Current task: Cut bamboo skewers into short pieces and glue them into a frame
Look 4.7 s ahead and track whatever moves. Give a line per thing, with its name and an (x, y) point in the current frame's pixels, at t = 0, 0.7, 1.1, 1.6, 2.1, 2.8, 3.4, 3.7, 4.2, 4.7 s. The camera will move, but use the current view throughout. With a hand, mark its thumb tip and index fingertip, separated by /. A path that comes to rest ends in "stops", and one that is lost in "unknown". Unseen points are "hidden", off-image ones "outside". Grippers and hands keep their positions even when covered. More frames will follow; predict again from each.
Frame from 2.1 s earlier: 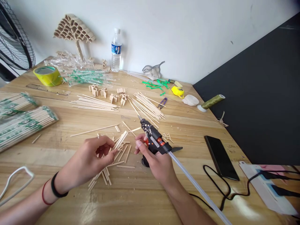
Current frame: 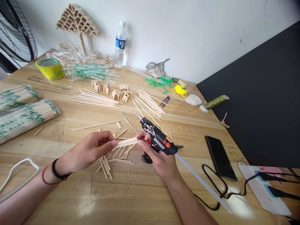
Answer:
left hand: (121, 142)/(113, 151) (121, 142)/(112, 152) (122, 144)/(115, 152) (121, 145)/(116, 151) (119, 143)/(116, 149) (117, 144)/(116, 150) (113, 139)/(113, 144) (112, 140)/(113, 145) (118, 141)/(117, 141) (117, 141)/(119, 145)
right hand: (140, 139)/(139, 139) (141, 139)/(139, 137) (142, 139)/(141, 138) stops

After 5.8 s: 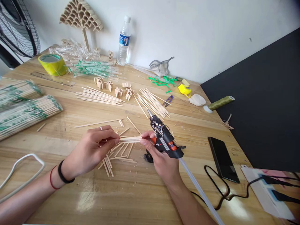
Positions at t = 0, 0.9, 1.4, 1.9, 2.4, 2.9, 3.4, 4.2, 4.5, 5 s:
left hand: (119, 139)/(121, 145) (122, 143)/(121, 144) (121, 143)/(122, 145) (121, 144)/(120, 144) (121, 143)/(119, 144) (121, 140)/(126, 142) (122, 141)/(127, 144) (122, 142)/(127, 146) stops

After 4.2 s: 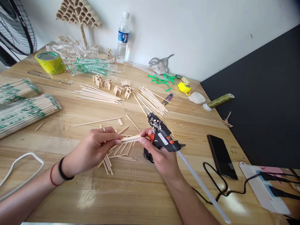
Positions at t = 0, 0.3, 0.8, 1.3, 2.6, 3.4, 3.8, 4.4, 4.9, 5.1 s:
glued bamboo frame piece: (127, 139) (125, 140) (125, 141) (124, 139) (125, 142) (124, 140) (123, 139) (118, 127) stops
short bamboo stick: (131, 137) (131, 137) (130, 138) (129, 135) (131, 139) (130, 137) (129, 135) (120, 123) stops
left hand: (121, 140)/(126, 144) (120, 142)/(126, 143) (119, 142)/(126, 145) (120, 141)/(122, 146) (122, 144)/(124, 148) (120, 143)/(121, 145) (120, 142)/(118, 145) (120, 135)/(110, 146) (121, 142)/(121, 143) (122, 146)/(117, 146)

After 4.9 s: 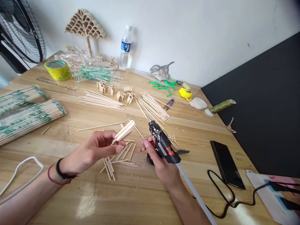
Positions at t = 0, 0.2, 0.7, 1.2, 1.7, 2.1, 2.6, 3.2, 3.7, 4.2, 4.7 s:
black hot glue gun: (162, 142) (162, 143) (161, 143) (161, 143) (161, 143) (165, 146) (168, 142) (201, 137) (236, 205) (176, 152) (227, 143)
glued bamboo frame piece: (122, 133) (120, 133) (120, 134) (119, 133) (118, 130) (127, 150) (127, 148) (112, 123) (116, 129) (112, 126) (117, 127)
short bamboo stick: (124, 129) (123, 129) (122, 130) (122, 130) (120, 126) (133, 147) (131, 144) (154, 138) (169, 155) (175, 146) (180, 139)
left hand: (124, 148)/(124, 148) (125, 151)/(120, 151) (125, 147)/(116, 153) (124, 141)/(115, 153) (122, 139)/(111, 152) (129, 158)/(118, 167) (127, 156)/(115, 164) (111, 130)/(102, 138) (113, 135)/(107, 141) (108, 130)/(103, 134) (110, 130)/(108, 134)
right hand: (146, 141)/(147, 142) (145, 141)/(147, 142) (144, 142)/(147, 143) (144, 143)/(146, 143) (144, 143)/(146, 143) (139, 149)/(142, 146) (140, 147)/(143, 148) (163, 136)/(162, 136) (178, 162)/(175, 158) (163, 140)/(164, 139) (199, 137)/(192, 136)

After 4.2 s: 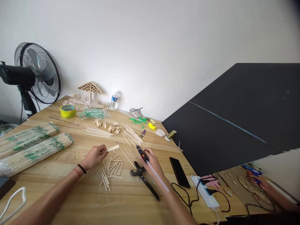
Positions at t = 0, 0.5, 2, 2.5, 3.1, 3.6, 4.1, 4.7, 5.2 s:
black hot glue gun: (143, 155) (160, 150) (163, 146) (158, 142) (152, 141) stops
glued bamboo frame piece: (111, 149) (113, 150) (111, 149) (111, 149) (114, 153) (119, 155) (120, 157) stops
short bamboo stick: (146, 158) (149, 154) (154, 146) (151, 143) (146, 140) (122, 152) (123, 155) stops
left hand: (108, 151)/(104, 155) (109, 152)/(107, 156) (106, 150)/(106, 154) (107, 150)/(106, 155) (111, 154)/(109, 156) (115, 156)/(117, 157) (117, 158)/(118, 161) (119, 160)/(121, 161) (119, 160)/(120, 162)
right hand: (140, 156)/(141, 156) (155, 151)/(155, 152) (157, 147)/(158, 145) (157, 138)/(157, 136) (150, 140)/(150, 139) (129, 151)/(129, 150) (130, 155)/(129, 150) (127, 157)/(128, 150) (127, 157)/(129, 154)

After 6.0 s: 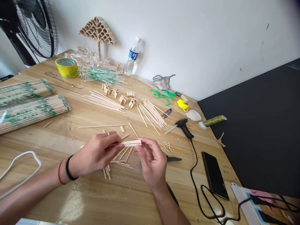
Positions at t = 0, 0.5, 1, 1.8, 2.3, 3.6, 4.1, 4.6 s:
glued bamboo frame piece: (127, 144) (128, 145) (125, 145) (127, 141) (125, 135) (127, 146) (126, 147) (125, 148)
left hand: (123, 145)/(123, 150) (121, 146)/(123, 149) (121, 148)/(125, 150) (122, 144)/(128, 141) (123, 141)/(124, 143) (121, 145)/(124, 149) (117, 143)/(119, 149) (112, 127)/(111, 138)
right hand: (136, 146)/(137, 141) (138, 147)/(137, 143) (138, 146)/(138, 145) (139, 143)/(140, 141) (145, 143)/(148, 142) (134, 150)/(135, 145) (132, 151)/(134, 144) (135, 150)/(136, 146)

